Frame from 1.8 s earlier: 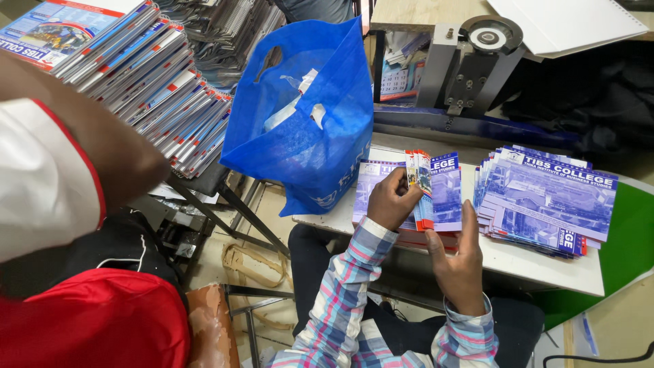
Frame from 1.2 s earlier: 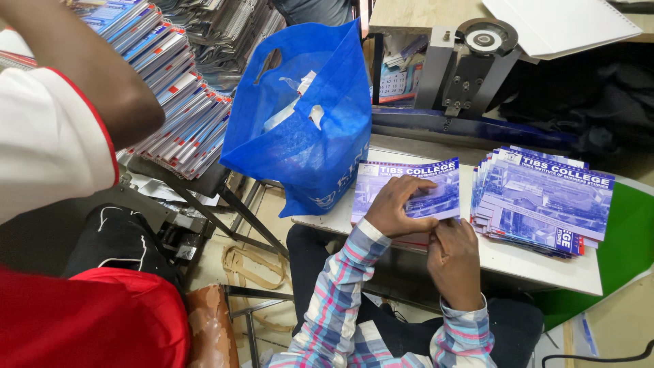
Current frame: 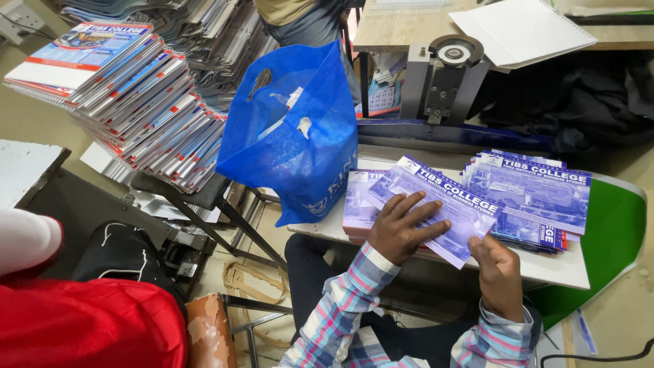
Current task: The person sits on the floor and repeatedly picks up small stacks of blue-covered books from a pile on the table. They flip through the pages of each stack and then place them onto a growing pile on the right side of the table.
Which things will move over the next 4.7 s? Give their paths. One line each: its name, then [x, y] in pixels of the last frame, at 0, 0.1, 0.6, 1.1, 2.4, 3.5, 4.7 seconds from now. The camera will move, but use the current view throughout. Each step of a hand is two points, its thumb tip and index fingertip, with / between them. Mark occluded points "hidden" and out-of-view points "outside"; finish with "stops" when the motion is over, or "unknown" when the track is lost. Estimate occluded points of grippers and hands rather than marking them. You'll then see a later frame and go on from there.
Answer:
purple TIBS College calendar booklet: [433, 210] [447, 205] [544, 197] [526, 195] [522, 198] stops
left hand: [440, 229]/[448, 218] [437, 219]/[447, 206] [409, 195]/[409, 182] [410, 194]/[408, 186] [409, 187]/[406, 173] [404, 192]/[395, 160] [419, 231]/[419, 195]
right hand: [477, 238]/[461, 237] [483, 237]/[473, 241] [531, 232]/[535, 224] [506, 223]/[484, 233] [407, 233]/[431, 203] [394, 242]/[430, 203] [427, 243]/[415, 227]

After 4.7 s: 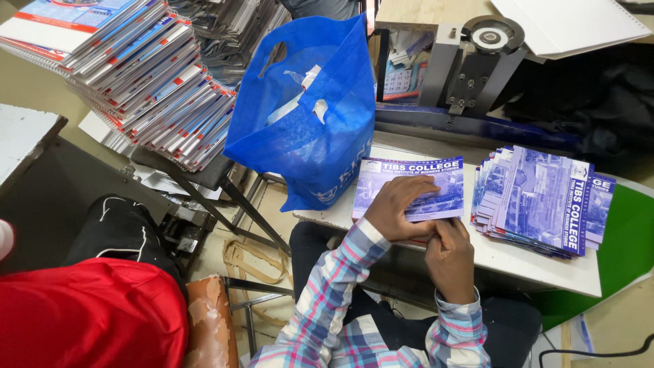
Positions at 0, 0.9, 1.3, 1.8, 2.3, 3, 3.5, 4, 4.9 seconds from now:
purple TIBS College calendar booklet: [409, 189] [421, 183] [528, 182] [550, 189] [551, 188] [544, 187] [545, 189] [545, 189] [551, 194]
left hand: [434, 226]/[438, 188] [412, 206]/[426, 198] [437, 206]/[458, 197] [470, 223]/[477, 197] [532, 178]/[492, 160] [528, 185]/[485, 163] [529, 189]/[488, 164] [531, 193]/[485, 166] [528, 191]/[523, 165]
right hand: [439, 238]/[429, 221] [477, 244]/[455, 237] [551, 229]/[568, 225] [597, 223]/[596, 213] [603, 208]/[597, 210] [586, 206]/[583, 201] [581, 212]/[579, 203] [578, 207]/[580, 197] [549, 209]/[541, 198]

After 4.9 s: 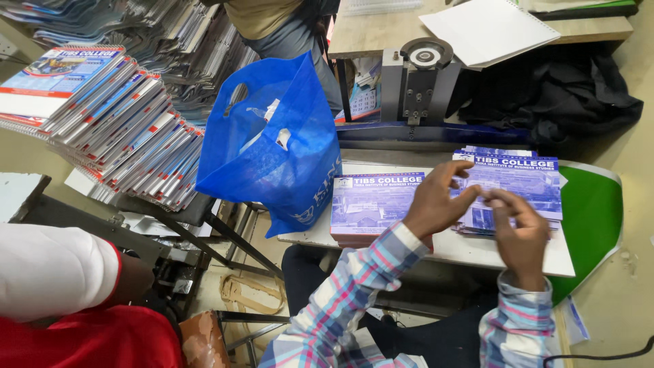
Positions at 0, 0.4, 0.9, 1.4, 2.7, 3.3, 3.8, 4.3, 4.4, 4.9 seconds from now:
purple TIBS College calendar booklet: [379, 203] [379, 203] [378, 203] [376, 205] [381, 205] [378, 201] [383, 203] [466, 200] [505, 196] [514, 188]
left hand: [477, 187]/[471, 165] [400, 189]/[400, 181] [405, 192]/[389, 173] [413, 194]/[394, 175] [405, 192]/[400, 181] [368, 224]/[376, 205] [361, 214]/[381, 202] [407, 204]/[406, 181] [405, 198]/[401, 175] [407, 203]/[404, 190]
right hand: [499, 201]/[492, 192] [421, 228]/[432, 211] [393, 234]/[399, 212] [415, 228]/[430, 208] [399, 248]/[403, 236] [404, 249]/[405, 231] [431, 239]/[422, 233] [493, 230]/[486, 225] [513, 229]/[503, 223] [509, 208]/[503, 203]

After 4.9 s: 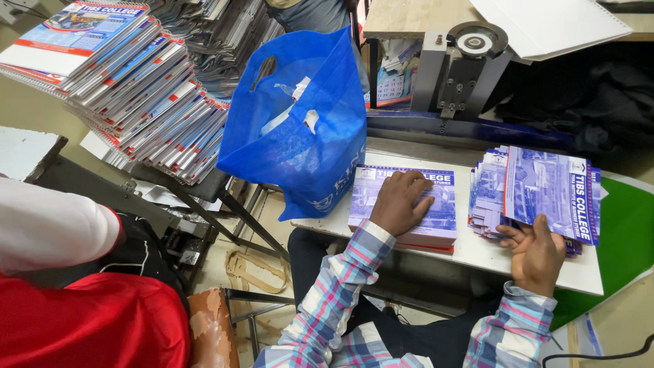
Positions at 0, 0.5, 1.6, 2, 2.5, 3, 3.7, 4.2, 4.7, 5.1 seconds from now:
purple TIBS College calendar booklet: [552, 194] [543, 194] [535, 198] [535, 198] [535, 198] [535, 198] [535, 198] [535, 198] [535, 198] hidden
purple TIBS College calendar booklet: [403, 200] [403, 200] [394, 197] [395, 197] [399, 198] [404, 197] [404, 198] [404, 177] [440, 208] [538, 193]
left hand: [432, 199]/[430, 185] [433, 198]/[431, 185] [427, 196]/[411, 158] [435, 197]/[412, 158] [438, 199]/[414, 160] [444, 207]/[431, 172] [418, 236]/[434, 211] [376, 204]/[389, 186] [416, 215]/[427, 210] [403, 189]/[407, 156]
right hand: [543, 215]/[535, 209] [531, 221]/[511, 223] [443, 235]/[457, 214] [441, 235]/[458, 212] [431, 237]/[426, 212] [428, 235]/[463, 207] [433, 228]/[429, 228] [431, 229]/[424, 225] [516, 242]/[468, 232] [593, 217]/[589, 200]

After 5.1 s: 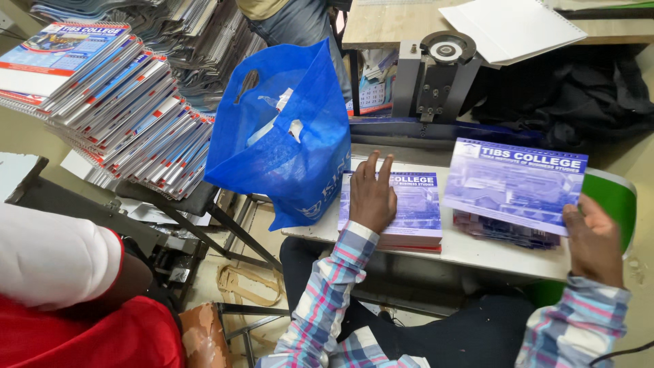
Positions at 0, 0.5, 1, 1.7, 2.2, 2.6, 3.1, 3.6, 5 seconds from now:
purple TIBS College calendar booklet: [390, 203] [390, 203] [390, 203] [383, 193] [377, 196] [373, 195] [372, 191] [369, 191] [365, 193]
left hand: [389, 189]/[391, 157] [395, 188]/[390, 167] [397, 188]/[397, 184] [417, 189]/[399, 184] [401, 187]/[394, 197] stops
right hand: [566, 205]/[562, 190] [581, 201]/[586, 194] [439, 219]/[450, 208] [421, 222]/[424, 198] [428, 223]/[442, 207] [431, 220]/[440, 201] [403, 221]/[404, 197] [394, 226]/[407, 197] [410, 222]/[408, 205]

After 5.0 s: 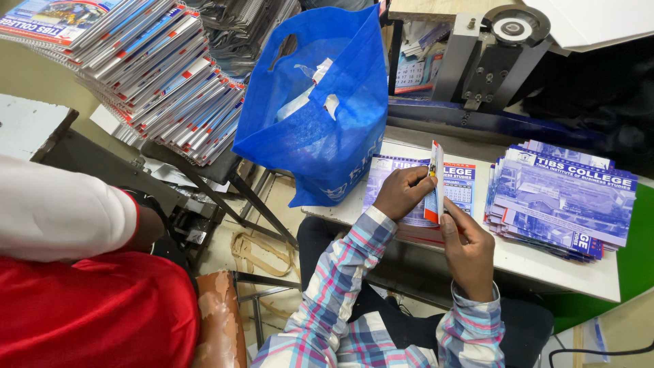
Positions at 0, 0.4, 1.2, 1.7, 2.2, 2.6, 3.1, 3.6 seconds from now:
purple TIBS College calendar booklet: [411, 188] [415, 187] [413, 188] [419, 188] [426, 176] [429, 152] [458, 193] [565, 180]
left hand: [439, 182]/[424, 193] [439, 179]/[422, 192] [437, 180]/[427, 192] [447, 226]/[442, 200] [408, 194]/[423, 187] [392, 174]/[410, 164] [438, 200]/[451, 202] [444, 186]/[449, 152]
right hand: [444, 219]/[444, 201] [445, 219]/[445, 201] [475, 230]/[470, 210] [447, 230]/[446, 238] [443, 229]/[436, 220] [444, 229]/[433, 220] [513, 230]/[509, 248] [563, 235]/[556, 245]

